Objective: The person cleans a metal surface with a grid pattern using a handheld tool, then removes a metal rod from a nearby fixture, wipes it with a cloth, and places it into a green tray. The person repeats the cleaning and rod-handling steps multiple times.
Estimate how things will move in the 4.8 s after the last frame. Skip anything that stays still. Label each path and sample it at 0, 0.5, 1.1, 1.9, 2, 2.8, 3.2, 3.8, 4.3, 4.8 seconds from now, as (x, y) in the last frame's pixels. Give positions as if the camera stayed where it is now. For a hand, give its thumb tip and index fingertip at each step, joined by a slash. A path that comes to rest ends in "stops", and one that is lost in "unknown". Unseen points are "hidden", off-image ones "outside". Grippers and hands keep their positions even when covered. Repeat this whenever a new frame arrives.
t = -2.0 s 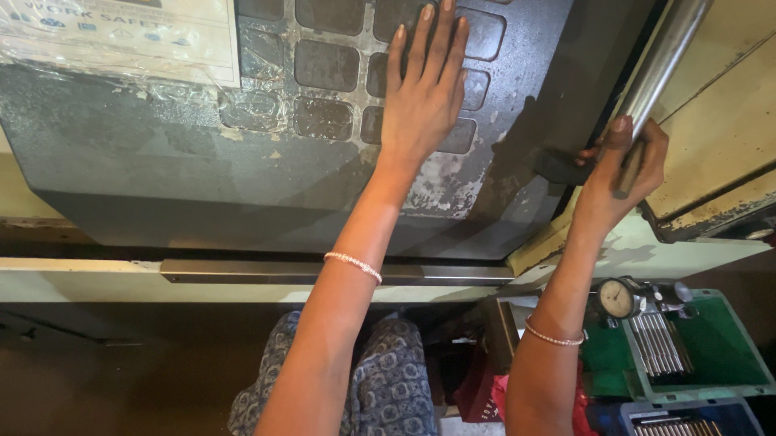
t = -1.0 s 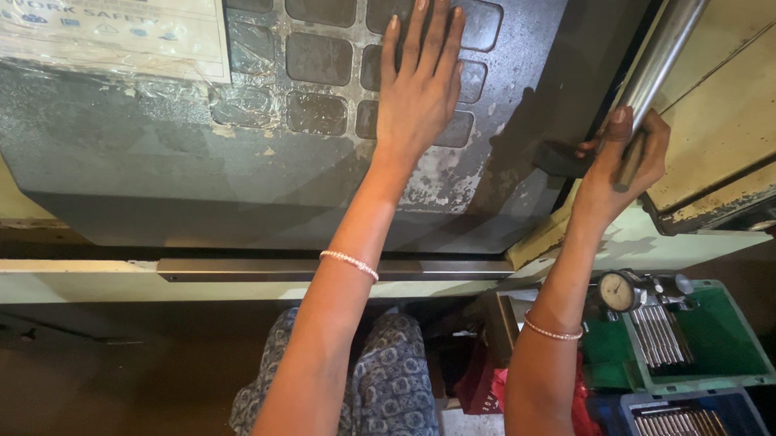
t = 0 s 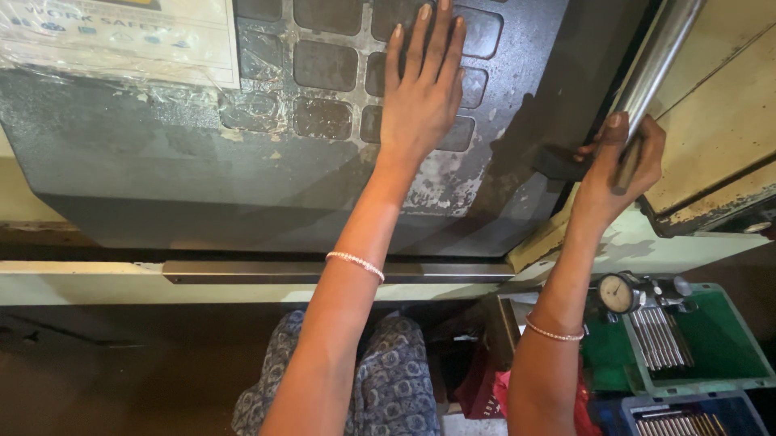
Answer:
left hand: (458, 70)/(457, 20) (456, 72)/(456, 20) (456, 81)/(456, 26) (442, 132)/(443, 87) (443, 132)/(443, 87) (445, 129)/(446, 87) (445, 130)/(446, 87) (445, 130)/(447, 89) stops

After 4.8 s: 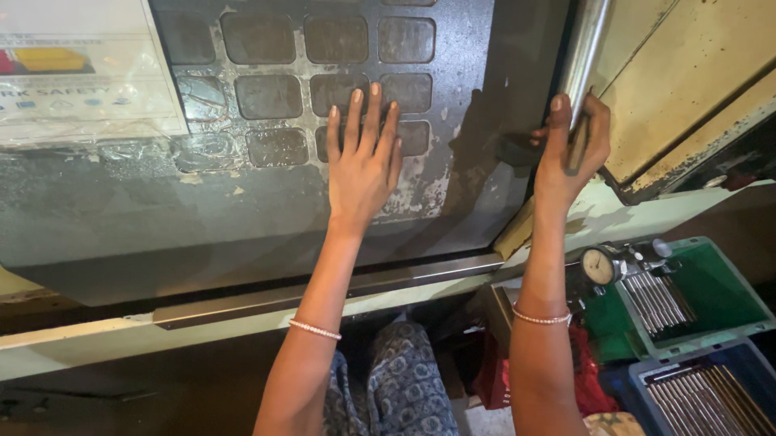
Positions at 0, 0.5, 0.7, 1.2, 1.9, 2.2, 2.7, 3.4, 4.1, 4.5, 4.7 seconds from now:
gray sliding machine door with grid windows: (276, 147) (276, 147) (276, 147) (276, 147) (276, 147) (276, 147) (296, 149) (149, 165) outside outside outside
dull unmachined metal rod: (578, 143) (576, 142) (577, 142) (576, 143) (574, 146) (575, 141) (582, 146) (508, 174) (410, 205) (364, 135) (334, 130)
left hand: (397, 141)/(392, 104) (396, 143)/(391, 103) (396, 142)/(392, 103) (396, 143)/(392, 104) (396, 145)/(393, 105) (396, 144)/(390, 105) (407, 163)/(405, 135) (446, 221)/(392, 163) (335, 108)/(279, 47) (349, 108)/(295, 58) (359, 103)/(307, 50)
right hand: (560, 99)/(571, 95) (558, 97)/(569, 96) (558, 98)/(570, 95) (557, 99)/(569, 95) (556, 102)/(569, 99) (557, 100)/(569, 95) (577, 102)/(574, 109) (501, 148)/(489, 128) (415, 184)/(397, 174) (352, 117)/(340, 126) (345, 106)/(337, 119)

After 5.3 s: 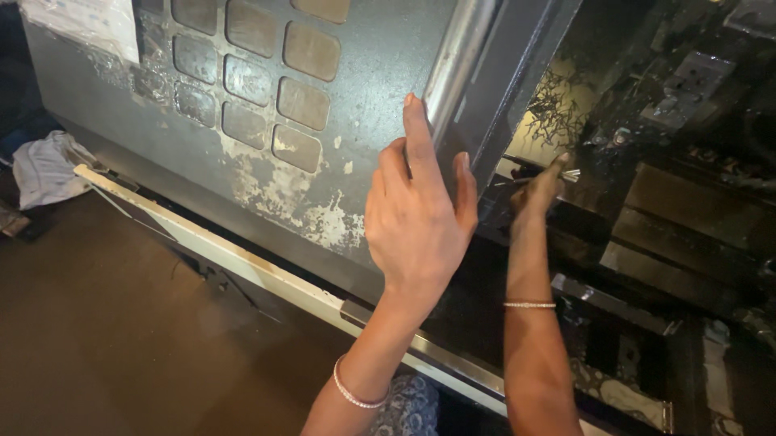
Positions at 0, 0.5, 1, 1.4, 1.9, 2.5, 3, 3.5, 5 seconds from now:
gray sliding machine door with grid windows: (194, 104) (196, 105) (194, 103) (183, 105) (187, 101) (193, 103) (184, 79) (239, 106) (414, 172)
dull unmachined metal rod: (514, 182) (515, 165) (512, 164) (506, 161) (507, 163) (500, 154) (500, 154) hidden hidden
shiny machined metal rod: (546, 170) (500, 193) (528, 177) (529, 171) (532, 172) (510, 228) (541, 331) outside outside
left hand: (454, 150)/(405, 95) (455, 153)/(408, 100) (452, 148)/(405, 98) (442, 139)/(394, 96) (448, 144)/(394, 93) (423, 152)/(395, 122) (369, 123)/(352, 128) (404, 148)/(386, 134) outside
right hand: (569, 155)/(545, 163) (524, 149)/(510, 160) (522, 170)/(527, 174) (519, 166)/(526, 169) (520, 168)/(527, 170) (505, 188)/(513, 195) (550, 285)/(553, 286) outside outside

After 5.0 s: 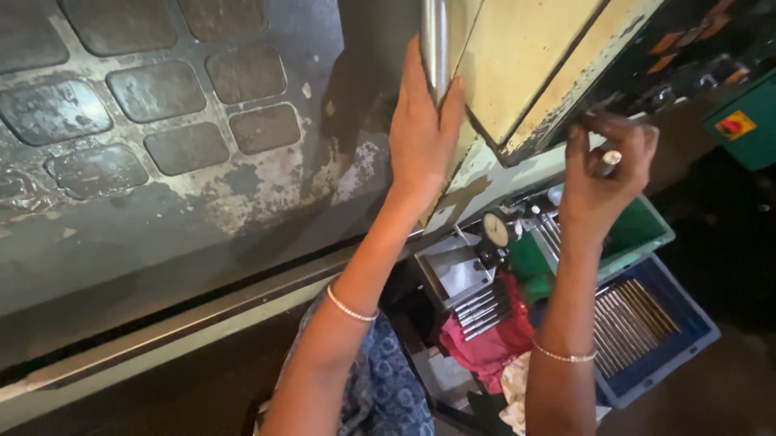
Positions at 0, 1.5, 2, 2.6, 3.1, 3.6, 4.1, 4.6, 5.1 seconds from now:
gray sliding machine door with grid windows: (97, 170) (101, 191) stops
shiny machined metal rod: (607, 161) (467, 290) (463, 283) (468, 273) (474, 267) (474, 267) (475, 265) (480, 271) (528, 314)
left hand: (458, 85)/(415, 39) (452, 305)/(445, 260) (454, 312)/(448, 269) (452, 314)/(447, 269) (435, 309)/(446, 269) (437, 309)/(446, 270) (434, 307)/(447, 269) (437, 309)/(449, 270) (508, 267)/(484, 232)
right hand: (575, 132)/(588, 130) (459, 282)/(463, 275) (457, 282)/(461, 274) (464, 263)/(470, 263) (467, 257)/(474, 259) (467, 258)/(473, 260) (468, 259)/(473, 254) (470, 267)/(476, 266) (504, 310)/(512, 304)

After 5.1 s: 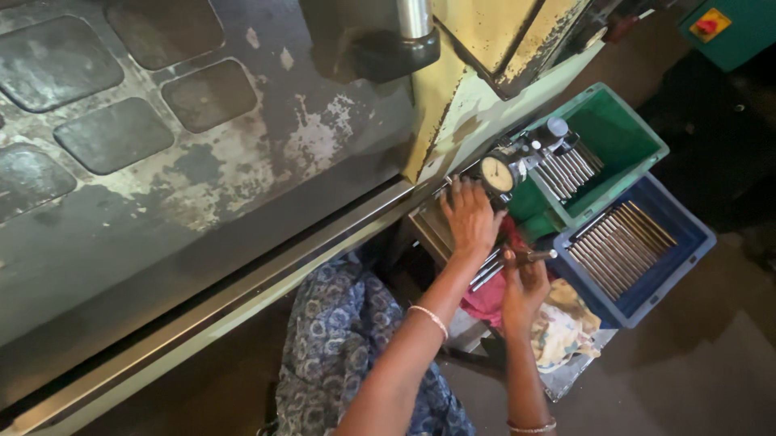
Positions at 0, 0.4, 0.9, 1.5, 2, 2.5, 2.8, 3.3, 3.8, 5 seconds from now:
shiny machined metal rod: (533, 257) (523, 262) (450, 251) (415, 276) (422, 276) (428, 286) (430, 297) (443, 291) (447, 295) (403, 293)
flat metal snap gauge: hidden (441, 213) (436, 251) (396, 272) (392, 273) (409, 291) (421, 303) (431, 301) (434, 306) (427, 256)
left hand: (506, 213)/(477, 180) (502, 212)/(474, 186) (427, 235)/(439, 234) (379, 246)/(397, 252) (379, 264)/(389, 269) (402, 269)/(412, 278) (417, 282)/(428, 288) (426, 276)/(431, 284) (432, 279)/(432, 291) (417, 240)/(419, 249)
right hand: (508, 257)/(515, 249) (501, 265)/(502, 256) (436, 259)/(437, 257) (404, 287)/(402, 278) (427, 284)/(427, 272) (437, 302)/(435, 289) (444, 307)/(425, 303) (438, 311)/(433, 283) (443, 315)/(432, 300) (422, 318)/(429, 290)

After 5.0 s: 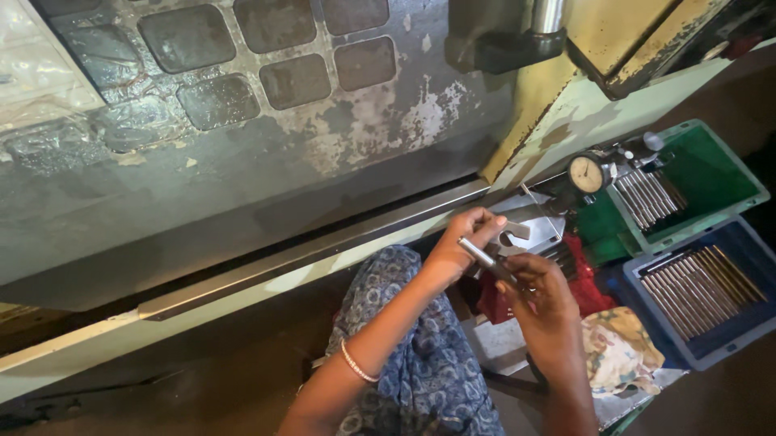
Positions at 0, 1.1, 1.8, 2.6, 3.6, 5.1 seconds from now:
shiny machined metal rod: (487, 260) (489, 264) (480, 280) (476, 295) (477, 290) (504, 244)
flat metal snap gauge: (507, 237) (510, 239) (506, 244) (511, 255) (503, 239) (497, 233)
left hand: (501, 219)/(500, 230) (508, 222)/(506, 230) (501, 230)/(498, 237) (507, 237)/(506, 244) (488, 223)/(488, 229) (470, 226)/(486, 219)
right hand: (502, 287)/(514, 261) (496, 286)/(502, 266) (475, 294)/(508, 263) (466, 311)/(469, 277) (471, 303)/(477, 302) (502, 254)/(501, 248)

